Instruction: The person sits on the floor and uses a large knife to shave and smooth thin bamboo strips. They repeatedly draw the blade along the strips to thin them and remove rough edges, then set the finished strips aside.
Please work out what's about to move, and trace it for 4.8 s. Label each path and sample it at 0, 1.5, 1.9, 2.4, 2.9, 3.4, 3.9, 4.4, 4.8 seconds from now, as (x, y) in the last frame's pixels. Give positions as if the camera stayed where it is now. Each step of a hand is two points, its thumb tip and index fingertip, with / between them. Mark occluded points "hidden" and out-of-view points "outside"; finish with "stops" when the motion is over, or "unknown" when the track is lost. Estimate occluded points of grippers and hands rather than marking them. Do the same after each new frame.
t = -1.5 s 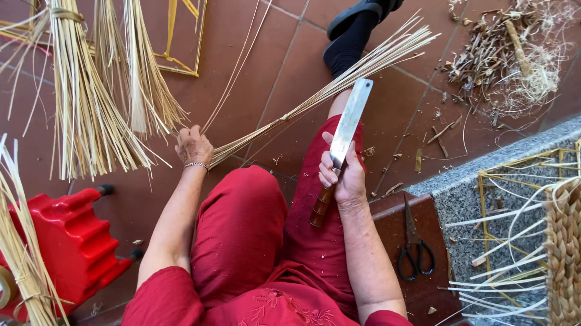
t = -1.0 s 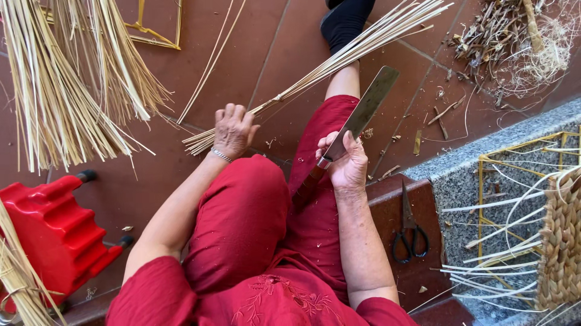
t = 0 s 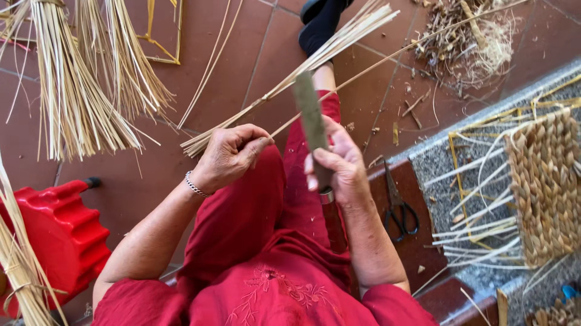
large knife with wooden handle: (320, 156) (302, 219) (281, 241) (310, 217) (342, 200) (334, 196) (292, 215) (319, 211) (360, 196)
thin bamboo strip: (363, 72) (321, 182) (317, 185) (330, 184) (319, 191) (311, 194) (273, 213) (255, 228) (233, 241)
left hand: (266, 141)/(269, 143) (245, 240)/(253, 239) (242, 240)/(250, 240) (223, 259)/(232, 261) (197, 269)/(208, 271) (177, 265)/(171, 243) (264, 223)/(264, 213) (234, 239)/(240, 232) (204, 249)/(212, 244)
right hand: (319, 153)/(317, 123) (307, 217)/(301, 197) (287, 235)/(278, 217) (315, 215)/(310, 200) (345, 197)/(345, 184) (338, 195)/(338, 183) (299, 214)/(297, 200) (325, 209)/(324, 193) (362, 193)/(364, 181)

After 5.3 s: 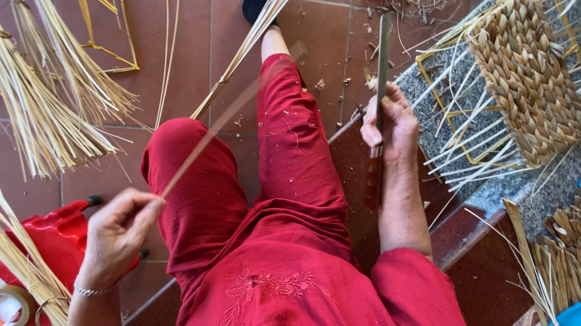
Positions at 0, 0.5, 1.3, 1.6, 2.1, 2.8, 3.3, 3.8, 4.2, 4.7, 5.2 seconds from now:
large knife with wooden handle: (379, 113) (338, 142) (299, 140) (301, 147) (277, 162) (305, 138) (326, 122) (347, 111) (272, 158) (314, 160) (303, 180)
thin bamboo strip: (168, 190) (195, 169) (237, 136) (269, 130) (283, 131) (255, 159) (235, 171) (191, 187) (164, 231) (154, 220) (145, 230)
left hand: (151, 204)/(155, 201) (21, 146)/(23, 151) (207, 167)/(202, 158) (230, 162)/(231, 154) (238, 175)/(238, 169) (209, 197)/(208, 192) (182, 213)/(181, 206) (147, 213)/(146, 197) (241, 174)/(237, 166) (222, 175)/(216, 172) (217, 184)/(216, 180)
right hand: (389, 96)/(381, 83) (342, 130)/(322, 105) (303, 139)/(291, 106) (303, 146)/(291, 113) (279, 157)/(273, 143) (306, 133)/(302, 121) (330, 117)/(327, 105) (350, 108)/(349, 93) (280, 155)/(275, 142) (326, 147)/(295, 125) (319, 155)/(286, 165)

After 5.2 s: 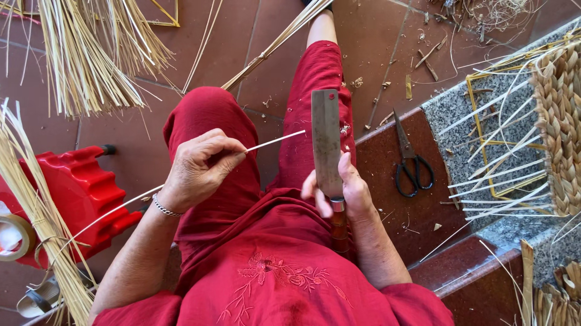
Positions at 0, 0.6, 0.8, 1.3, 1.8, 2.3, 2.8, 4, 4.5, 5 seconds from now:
large knife with wooden handle: (330, 170) (306, 166) (316, 166) (307, 169) (309, 171) (308, 172) (304, 173) stops
left hand: (243, 155)/(243, 151) (269, 156)/(271, 149) (280, 154)/(279, 151) (278, 165)/(275, 161) (278, 166)/(273, 164) (277, 167)/(274, 166) stops
right hand: (355, 148)/(316, 151) (324, 172)/(295, 145) (334, 169)/(293, 142) (331, 177)/(287, 154) (334, 177)/(286, 159) (332, 174)/(285, 160) (327, 174)/(284, 162) (326, 171)/(283, 162) (323, 172)/(283, 161) (320, 171)/(283, 158)

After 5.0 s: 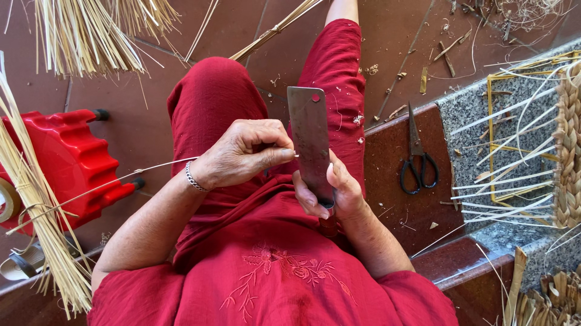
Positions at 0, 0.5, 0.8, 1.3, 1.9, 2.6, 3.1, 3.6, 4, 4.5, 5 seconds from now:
large knife with wooden handle: (315, 163) (321, 159) (312, 161) (325, 157) (321, 155) (319, 154) (311, 154) outside (437, 38) (385, 53) (438, 16)
thin bamboo strip: (159, 167) (161, 169) (163, 171) (173, 167) (180, 157) (212, 151) (259, 148) outside outside outside outside
left hand: (290, 156)/(289, 156) (282, 153)/(281, 152) (289, 152)/(285, 150) (277, 148)/(275, 148) (271, 146)/(270, 144) (271, 145)/(271, 143) (279, 146)/(279, 145) (295, 93)/(299, 77) (342, 59)/(362, 65) (334, 67)/(342, 74) (316, 103)/(325, 112)
right hand: (337, 164)/(297, 146) (345, 161)/(298, 144) (336, 163)/(295, 143) (344, 156)/(293, 139) (343, 155)/(298, 133) (340, 152)/(295, 135) (345, 148)/(301, 128) outside (406, 62)/outside (360, 71)/(374, 18) (420, 32)/outside

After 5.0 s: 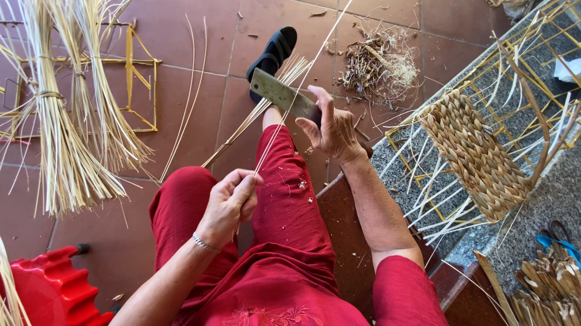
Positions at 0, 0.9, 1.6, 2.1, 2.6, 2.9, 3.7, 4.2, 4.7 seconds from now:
large knife with wooden handle: (305, 109) (286, 116) (349, 82) (357, 97) (292, 159) (295, 156) (293, 156) (296, 159) (313, 104)
thin bamboo strip: (295, 96) (258, 136) (260, 146) (171, 108) (186, 103) (189, 110) (189, 118) stops
left hand: (251, 179)/(260, 184) (234, 190)/(246, 189) (206, 205)/(218, 206) (178, 146)/(183, 144) (201, 119)/(200, 118) (205, 142)/(195, 133) (242, 153)/(241, 151) (251, 151)/(250, 153) (226, 165)/(227, 166)
right hand: (299, 119)/(315, 86) (281, 130)/(285, 93) (339, 92)/(359, 54) (371, 81)/(352, 80) (302, 140)/(279, 142) (306, 139)/(282, 140) (305, 138)/(282, 137) (310, 141)/(285, 140) (293, 104)/(287, 103)

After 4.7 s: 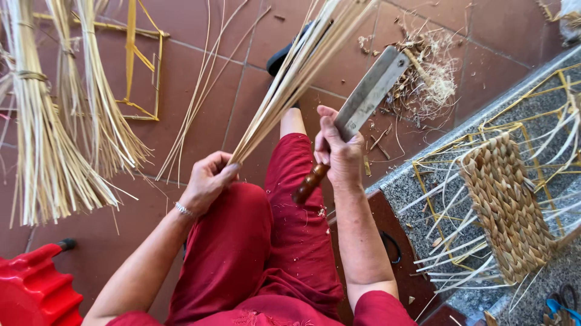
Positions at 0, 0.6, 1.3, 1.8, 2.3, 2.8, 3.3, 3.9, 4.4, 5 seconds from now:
large knife with wooden handle: (350, 120) (385, 150) (508, 152) outside (399, 181) (269, 268) (269, 261) (268, 258) (302, 232) (328, 211)
small tied bundle of bamboo strips: (271, 110) (238, 155) (226, 132) (243, 133) stops
thin bamboo strip: hidden (290, 171) (410, 144) (489, 126) (290, 157) (282, 200) (283, 209) (297, 211) (309, 206) (307, 205)
left hand: (237, 165)/(238, 166) (204, 221)/(211, 214) (200, 180)/(202, 171) (185, 226)/(176, 205) (207, 247)/(209, 240) (238, 257)/(241, 246) (226, 279)/(233, 268) (217, 295)/(224, 280) (191, 308)/(199, 291) (138, 319)/(148, 300)
right hand: (326, 117)/(318, 111) (336, 148)/(337, 147) unknown

